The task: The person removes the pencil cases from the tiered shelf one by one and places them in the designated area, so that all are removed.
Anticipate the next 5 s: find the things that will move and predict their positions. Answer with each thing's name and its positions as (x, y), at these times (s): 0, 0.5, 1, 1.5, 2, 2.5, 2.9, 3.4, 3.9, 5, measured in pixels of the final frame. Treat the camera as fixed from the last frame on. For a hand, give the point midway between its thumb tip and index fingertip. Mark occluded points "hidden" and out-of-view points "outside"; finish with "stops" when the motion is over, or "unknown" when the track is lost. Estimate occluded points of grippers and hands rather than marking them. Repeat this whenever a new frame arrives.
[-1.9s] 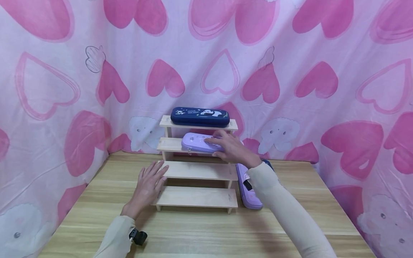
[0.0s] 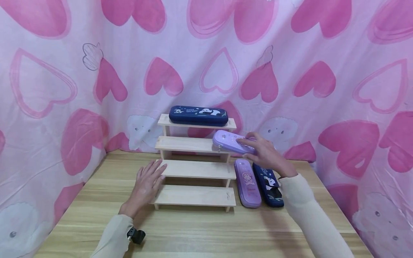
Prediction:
lilac pencil case: (237, 143) (246, 144) (254, 147) (260, 148) (265, 152) (271, 156) (275, 158) (281, 162) (285, 168) (291, 176)
right hand: (241, 149) (250, 150) (259, 152) (264, 153) (269, 156) (273, 159) (276, 160) (281, 163) (286, 168) (288, 176)

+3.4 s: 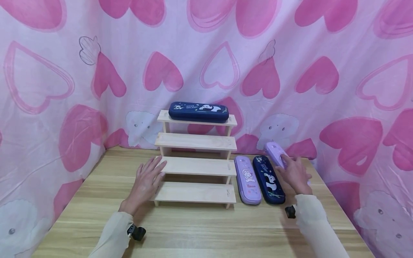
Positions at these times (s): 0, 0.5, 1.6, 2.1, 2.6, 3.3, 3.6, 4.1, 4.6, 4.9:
lilac pencil case: (282, 160) (286, 166) (291, 174) (289, 174) (288, 175) stops
right hand: (282, 161) (286, 166) (288, 173) (287, 175) (287, 175) (286, 175) (287, 176) (286, 170) (277, 155) (269, 144)

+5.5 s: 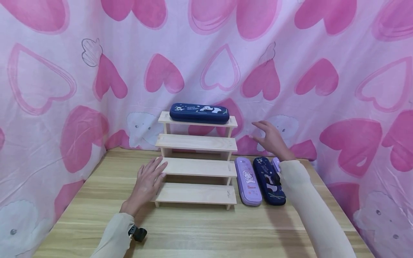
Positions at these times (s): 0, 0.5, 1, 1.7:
right hand: (254, 130) (244, 122) (231, 117) (216, 113)

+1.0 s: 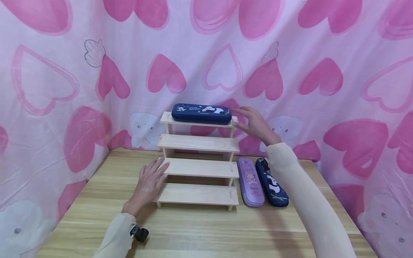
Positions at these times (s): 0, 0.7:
right hand: (234, 117) (218, 114)

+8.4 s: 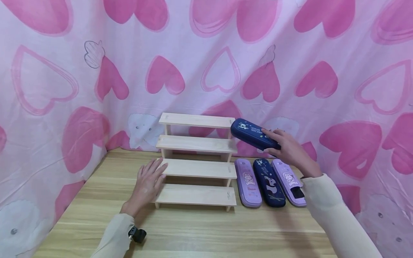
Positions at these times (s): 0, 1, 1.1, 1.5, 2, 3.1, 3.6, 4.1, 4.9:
navy panda pencil case: (259, 137) (276, 146) (278, 147) (283, 151) (290, 156) (304, 168) (307, 171) (307, 173) (307, 176)
right hand: (265, 140) (283, 150) (284, 151) (289, 155) (295, 158) (309, 170) (313, 174) (313, 175) (312, 177)

